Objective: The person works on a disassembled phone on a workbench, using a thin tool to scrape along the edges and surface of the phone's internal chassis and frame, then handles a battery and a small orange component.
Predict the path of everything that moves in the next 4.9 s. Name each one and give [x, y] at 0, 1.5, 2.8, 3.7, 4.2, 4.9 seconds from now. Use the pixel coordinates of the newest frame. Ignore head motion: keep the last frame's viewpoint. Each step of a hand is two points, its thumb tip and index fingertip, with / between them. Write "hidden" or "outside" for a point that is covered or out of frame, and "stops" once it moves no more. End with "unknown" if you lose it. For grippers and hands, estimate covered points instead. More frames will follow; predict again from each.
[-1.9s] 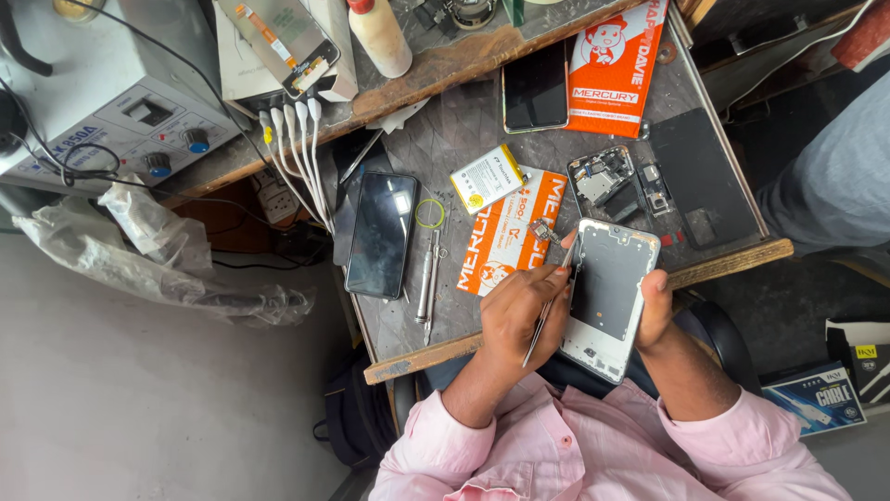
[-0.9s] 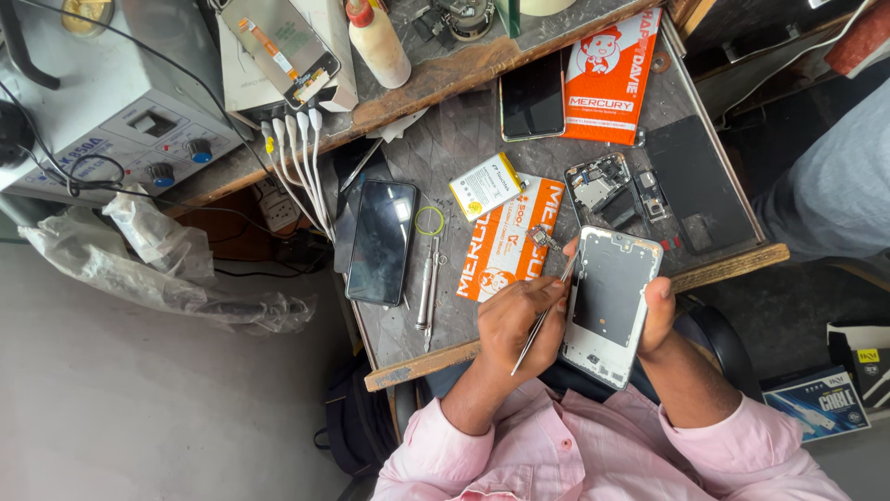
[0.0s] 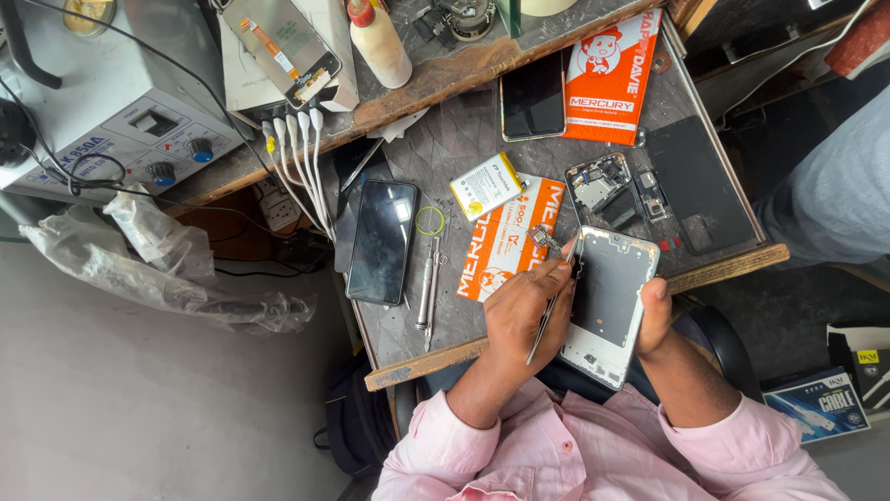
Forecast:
white and grey phone chassis: [608, 305] [607, 296] [611, 251] [603, 253] [592, 263] [601, 255]
thin metal tweezers: [547, 315] [521, 291] [461, 283] [428, 240] [434, 265] [444, 311]
left hand: [568, 282]/[563, 272] [540, 274]/[538, 248] [482, 280]/[461, 225] [440, 269]/[433, 240] [460, 275]/[443, 236] [548, 214]/[545, 185]
right hand: [665, 286]/[577, 250] [666, 262]/[587, 222] [672, 203]/[587, 194] [660, 201]/[575, 200] [655, 211]/[564, 206] [666, 199]/[579, 195]

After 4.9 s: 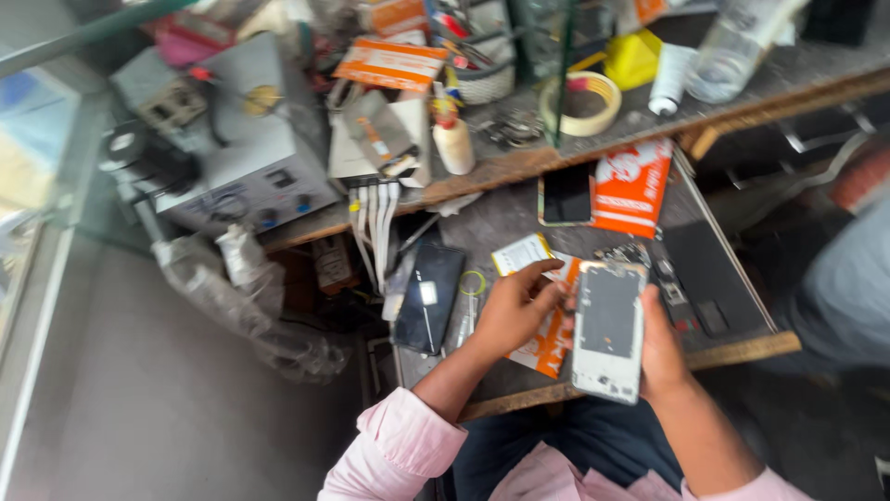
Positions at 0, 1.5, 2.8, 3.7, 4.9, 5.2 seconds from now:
white and grey phone chassis: [608, 331] [609, 327] [598, 325] [592, 329] [588, 335] [584, 338]
small white tissue: [453, 205] [466, 210] [507, 280] [532, 279] [564, 275] [563, 278]
left hand: [563, 291]/[562, 269] [447, 220]/[446, 220] [504, 245]/[513, 255] [553, 280]/[549, 280] [562, 277]/[563, 268] [558, 283]/[556, 271]
right hand: [660, 285]/[590, 280] [661, 287]/[589, 275] [644, 282]/[580, 276] [631, 288]/[574, 291] [618, 291]/[566, 301] [611, 291]/[562, 307]

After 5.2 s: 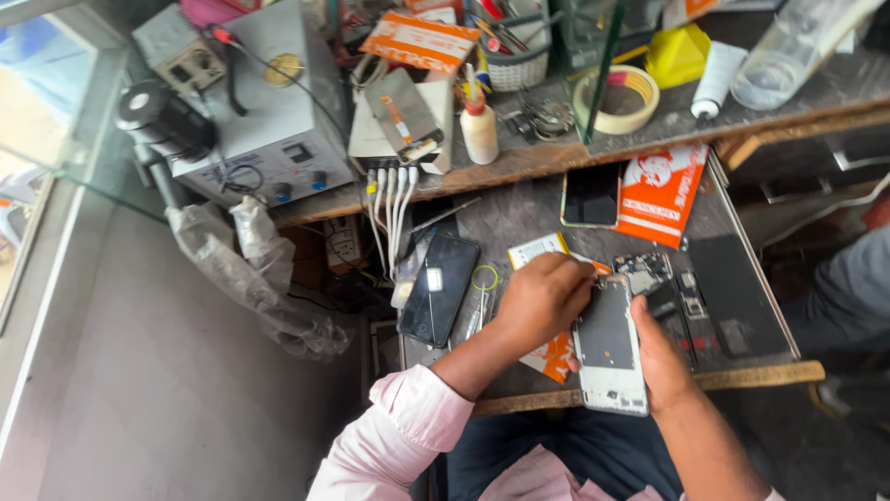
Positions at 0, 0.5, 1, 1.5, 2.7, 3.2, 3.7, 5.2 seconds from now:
small white tissue: [597, 280] [594, 284] [592, 289] [572, 283] [585, 273] [585, 272] [571, 287] hidden
left hand: [591, 285]/[590, 273] [579, 307]/[600, 282] [578, 295]/[594, 285] [580, 289]/[578, 279] [591, 280]/[588, 268] [593, 277]/[587, 268] [576, 282]/[574, 272] [572, 298]/[589, 281]

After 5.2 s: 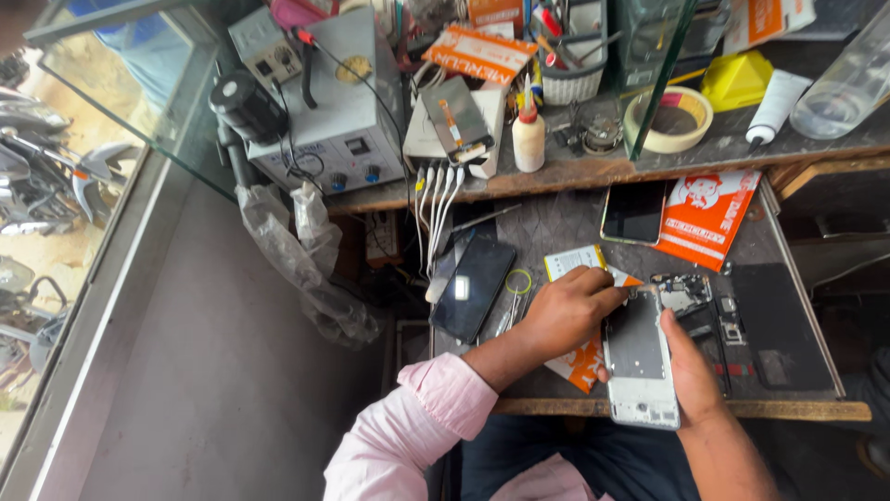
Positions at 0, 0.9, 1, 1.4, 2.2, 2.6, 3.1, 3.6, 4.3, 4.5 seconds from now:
white and grey phone chassis: [638, 356] [636, 361] [636, 361] [634, 363] [651, 353] [681, 309] [679, 305] [646, 356] stops
small white tissue: hidden [605, 291] [605, 292] [601, 292] [601, 276] [595, 268] [598, 272] [634, 294] [608, 299] [608, 299]
left hand: [606, 310]/[624, 294] [613, 299]/[610, 289] [612, 299]/[610, 290] [609, 300]/[608, 289] [613, 278]/[614, 279] [599, 269]/[597, 271] [604, 277]/[600, 278] [627, 296]/[630, 289] [622, 301]/[615, 297] [619, 300]/[614, 297]
right hand: [670, 311]/[617, 316] [667, 313]/[612, 317] [665, 313]/[613, 318] [663, 315]/[610, 323] [691, 320]/[632, 307] [661, 351]/[705, 301] [660, 342]/[697, 291] [690, 325]/[630, 308] [677, 331]/[624, 307] [679, 331]/[623, 311]

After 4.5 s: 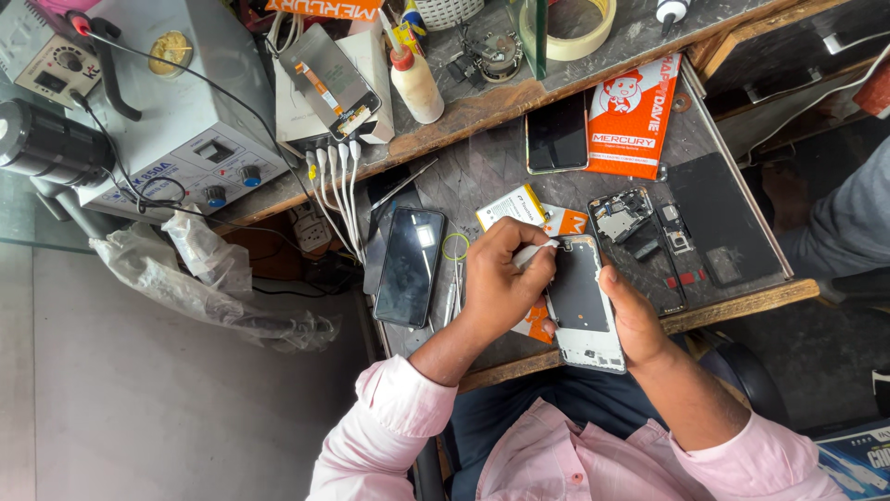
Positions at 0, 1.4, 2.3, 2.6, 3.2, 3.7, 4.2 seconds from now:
left hand: [546, 248]/[541, 246] [561, 247]/[553, 237] [554, 248]/[545, 239] [554, 244]/[545, 236] [560, 250]/[547, 240] [550, 248]/[547, 242] [528, 232]/[508, 235]

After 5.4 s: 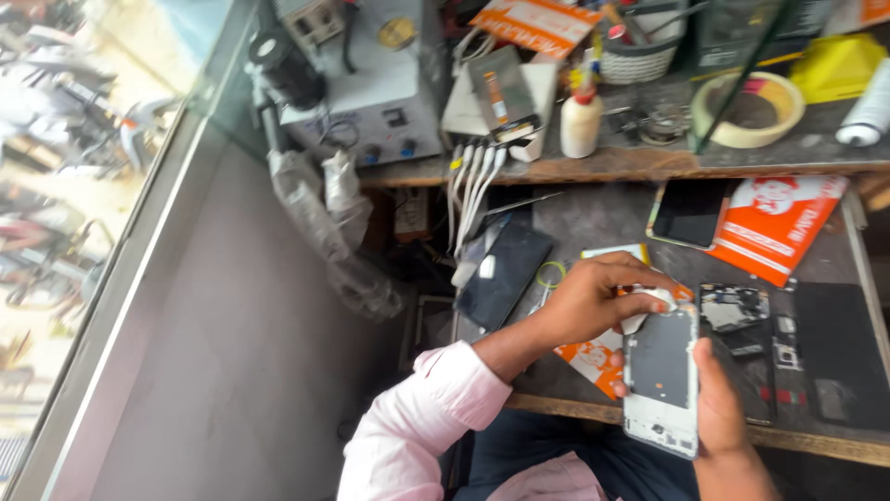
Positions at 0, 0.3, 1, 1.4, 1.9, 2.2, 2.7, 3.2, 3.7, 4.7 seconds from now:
small white tissue: [648, 303] [641, 299] [631, 305] [637, 298] [657, 295] [651, 302] [656, 296] [667, 299] [672, 311] [662, 296]
left hand: [658, 305]/[665, 282] [652, 304]/[642, 291] [641, 307]/[643, 291] [643, 295]/[638, 279] [642, 314]/[660, 296] [647, 308]/[659, 294] [655, 295]/[658, 283] [655, 301]/[666, 290] [655, 320]/[674, 309] [658, 304]/[660, 293]
right hand: [709, 340]/[648, 320] [706, 332]/[647, 315] [695, 331]/[633, 311] [695, 327]/[640, 308] [704, 321]/[644, 308] [703, 323]/[643, 309] [714, 331]/[660, 309] [715, 336]/[663, 306] [714, 337]/[664, 303] [707, 333]/[652, 305]

